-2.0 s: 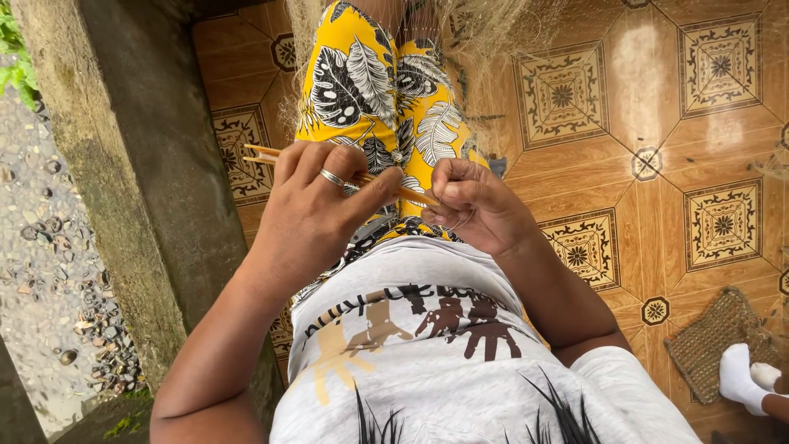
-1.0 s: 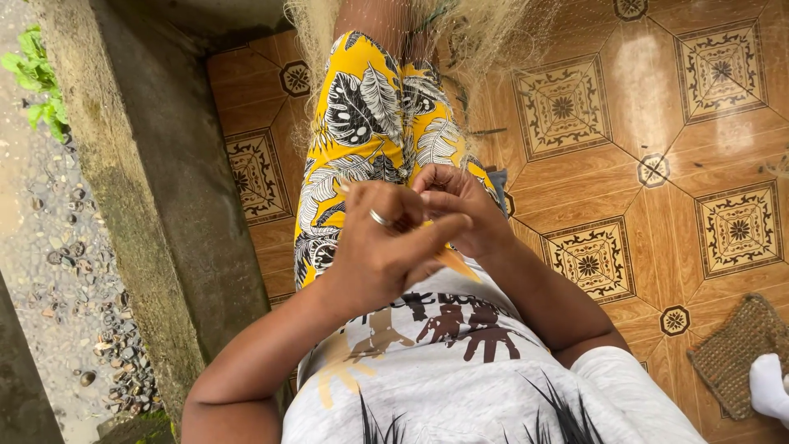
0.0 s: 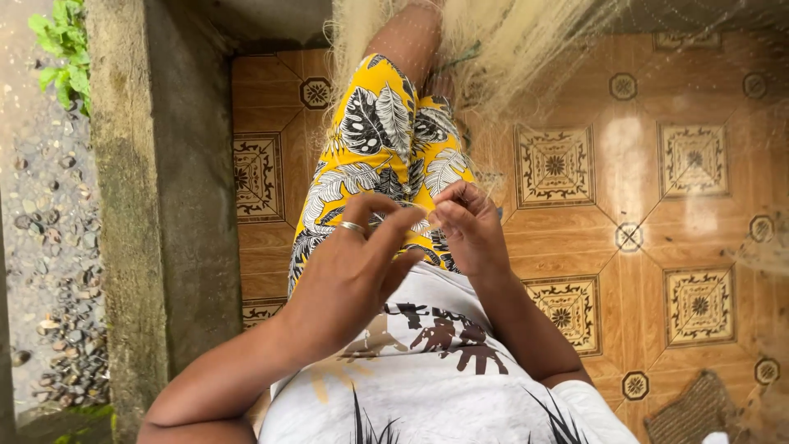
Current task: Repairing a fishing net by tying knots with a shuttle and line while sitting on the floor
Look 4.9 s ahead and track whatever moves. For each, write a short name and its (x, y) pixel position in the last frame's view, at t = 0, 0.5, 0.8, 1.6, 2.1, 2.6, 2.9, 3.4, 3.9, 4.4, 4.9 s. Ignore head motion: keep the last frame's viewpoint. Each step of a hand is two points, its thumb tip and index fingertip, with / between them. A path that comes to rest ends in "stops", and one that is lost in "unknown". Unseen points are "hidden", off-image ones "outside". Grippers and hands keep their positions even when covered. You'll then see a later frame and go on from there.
orange netting shuttle: (388, 228) (417, 287) (456, 330) (362, 244) (382, 280) (320, 251) (348, 260) (405, 190) (375, 164) (382, 163) (391, 273)
pale nylon fishing net: (512, 59) (495, 63) (504, 64) (511, 64) (503, 69) (502, 73) (496, 76) (493, 82) (492, 87) (486, 87) (485, 93)
left hand: (418, 253)/(418, 215) (443, 291)/(444, 283) (490, 337)/(487, 341) (399, 234)/(389, 230) (415, 288)/(404, 282) (357, 253)/(346, 248) (382, 255)/(371, 260) (433, 191)/(419, 211) (403, 160)/(403, 183) (411, 162)/(416, 183) (428, 261)/(422, 272)
right hand: (441, 207)/(441, 201) (441, 213)/(441, 214) (445, 212)/(444, 212) (442, 216)/(442, 214) (449, 213)/(447, 211) (450, 214)/(448, 211) (441, 216)/(439, 213) (436, 222)/(436, 218) (433, 239)/(436, 237) (435, 236)/(439, 235) (425, 242)/(424, 239)

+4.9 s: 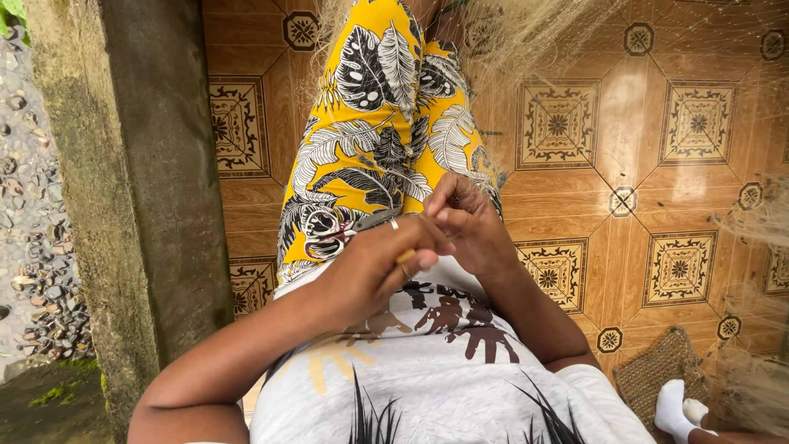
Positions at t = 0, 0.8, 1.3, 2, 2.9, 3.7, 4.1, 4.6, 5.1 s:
orange netting shuttle: (397, 260) (376, 247) (371, 222) (387, 196) (428, 178) (405, 281) (383, 231) (387, 223) (389, 218)
left hand: (441, 248)/(432, 259) (411, 247)/(427, 241) (400, 218)/(419, 201) (422, 195)/(434, 161) (463, 177)/(452, 176) (436, 272)/(447, 266) (415, 229)/(416, 209) (409, 221)/(398, 215) (410, 217)/(397, 211)
right hand: (433, 220)/(432, 215) (440, 209)/(441, 205) (439, 216)/(443, 213) (451, 210)/(457, 205) (445, 221)/(449, 215) (442, 213)/(444, 211) (440, 214)/(446, 209) (428, 217)/(438, 212) (420, 222)/(436, 214)

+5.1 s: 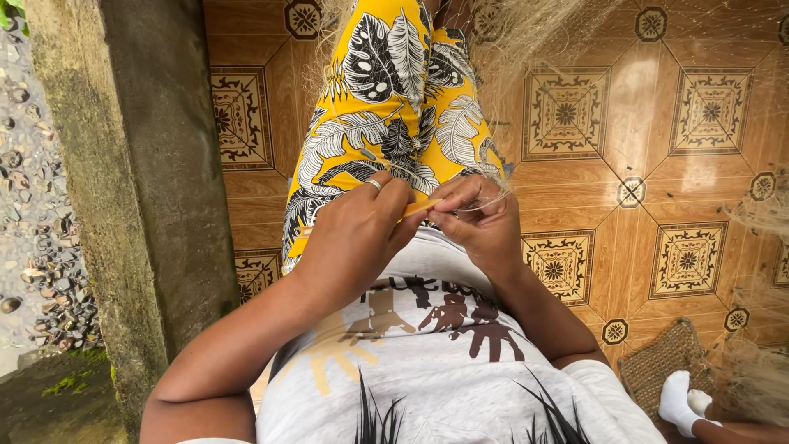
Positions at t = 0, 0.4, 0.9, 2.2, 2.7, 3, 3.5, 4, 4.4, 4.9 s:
orange netting shuttle: (397, 213) (372, 221) (395, 195) (394, 209) (393, 218) (393, 211) (398, 215) (404, 220) (413, 215) (410, 205)
pale nylon fishing net: (520, 37) (522, 39) (526, 39) (530, 35) (529, 35) (529, 36) (527, 37) (532, 36) (544, 26) (546, 25)
left hand: (419, 213)/(405, 206) (415, 223)/(402, 223) (426, 192)/(427, 179) (430, 204)/(436, 195) (427, 206)/(429, 203) (433, 203)/(427, 204) (427, 205)/(429, 205) (436, 212)/(442, 204) (444, 205)/(450, 199) (437, 205)/(442, 204)
right hand: (429, 217)/(445, 208) (425, 216)/(445, 212) (442, 204)/(446, 198) (468, 205)/(441, 198) (464, 207)/(436, 200) (460, 206)/(435, 201) (461, 205)/(439, 201) (437, 217)/(444, 207) (443, 207)/(449, 199) (445, 206)/(451, 201)

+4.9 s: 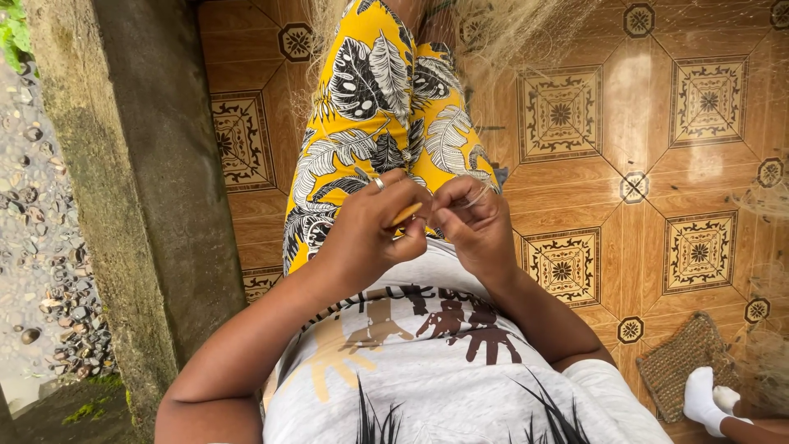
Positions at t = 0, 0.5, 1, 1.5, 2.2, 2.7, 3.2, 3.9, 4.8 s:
orange netting shuttle: (397, 218) (299, 226) (345, 200) (329, 191) (345, 187) (327, 198) (343, 212) (399, 165) (361, 170)
pale nylon fishing net: (513, 39) (513, 35) (509, 31) (505, 39) (504, 52) (509, 60) (521, 71) (516, 66) (506, 74)
left hand: (423, 216)/(427, 215) (318, 212)/(363, 173) (365, 164)/(383, 177) (342, 162)/(366, 162) (371, 178)/(391, 164) (355, 197)/(367, 194) (365, 231)/(365, 225) (425, 172)/(415, 157) (380, 163)/(370, 167)
right hand: (433, 216)/(439, 211) (477, 174)/(443, 175) (447, 184)/(422, 172) (495, 176)/(461, 163) (467, 169)/(459, 167) (482, 164)/(465, 163) (495, 159)/(471, 155) (485, 153)/(436, 136) (460, 158)/(442, 142)

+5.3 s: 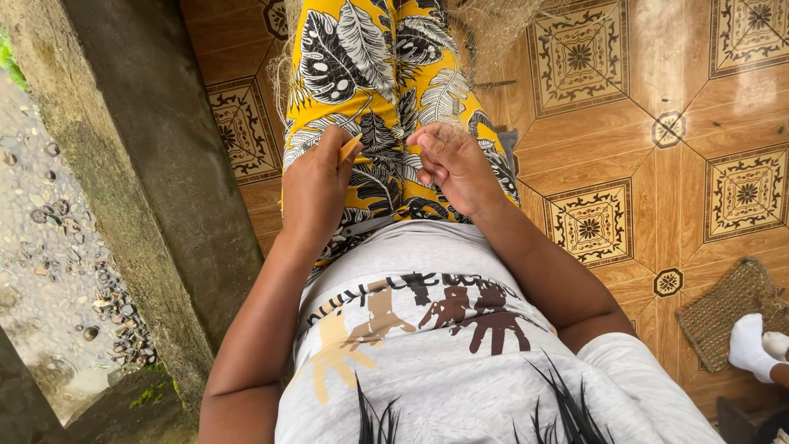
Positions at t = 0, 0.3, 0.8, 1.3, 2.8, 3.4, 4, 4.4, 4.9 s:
orange netting shuttle: (345, 152) (346, 148) (348, 145) (349, 144) (285, 156) (275, 249) (308, 290) (341, 230) (336, 207)
white-handled scissors: (354, 229) (354, 229) (354, 229) (354, 229) (354, 229) (345, 234) (352, 278) (410, 223) (402, 181)
pale nylon fishing net: (496, 25) (498, 23) (498, 20) (497, 19) (485, 25) (506, 10) outside outside outside
left hand: (359, 145)/(351, 150) (358, 144)/(348, 148) (358, 141)/(347, 148) (358, 140)/(348, 146) (325, 149)/(344, 129) (315, 253)/(315, 233) (344, 292)/(357, 260) (409, 230)/(403, 200) (399, 179)/(385, 163)
right hand: (422, 141)/(411, 138) (426, 136)/(411, 137) (426, 134)/(412, 137) (433, 135)/(410, 140) (504, 107)/(496, 114) (500, 107)/(478, 110) (503, 105)/(477, 109) (503, 126)/(471, 130) (475, 130)/(436, 121)

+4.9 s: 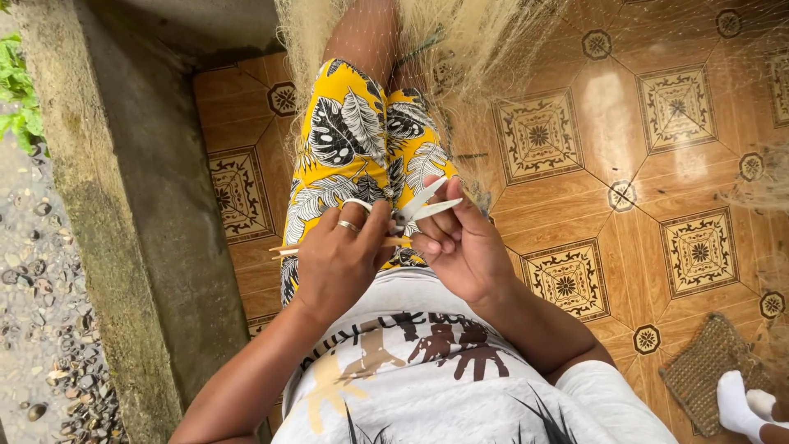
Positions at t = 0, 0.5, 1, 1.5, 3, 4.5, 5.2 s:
orange netting shuttle: (340, 247) (342, 235) (336, 254) (336, 252) (361, 211) (347, 200) (352, 207)
white-handled scissors: (401, 218) (398, 205) (395, 221) (394, 219) (397, 183) (368, 183) (380, 196)
pale nylon fishing net: (478, 52) (479, 54) (472, 54) (470, 54) (477, 66) (447, 91) (450, 93)
left hand: (394, 224)/(383, 211) (390, 208)/(383, 191) (389, 226)/(381, 208) (390, 226)/(379, 210) (392, 202)/(388, 182) (397, 213)/(394, 205) (408, 226)/(404, 212)
right hand: (455, 185)/(424, 178) (446, 187)/(421, 174) (462, 181)/(434, 162) (459, 184)/(432, 164) (414, 198)/(393, 187) (410, 207)/(408, 205) (414, 215)/(415, 213)

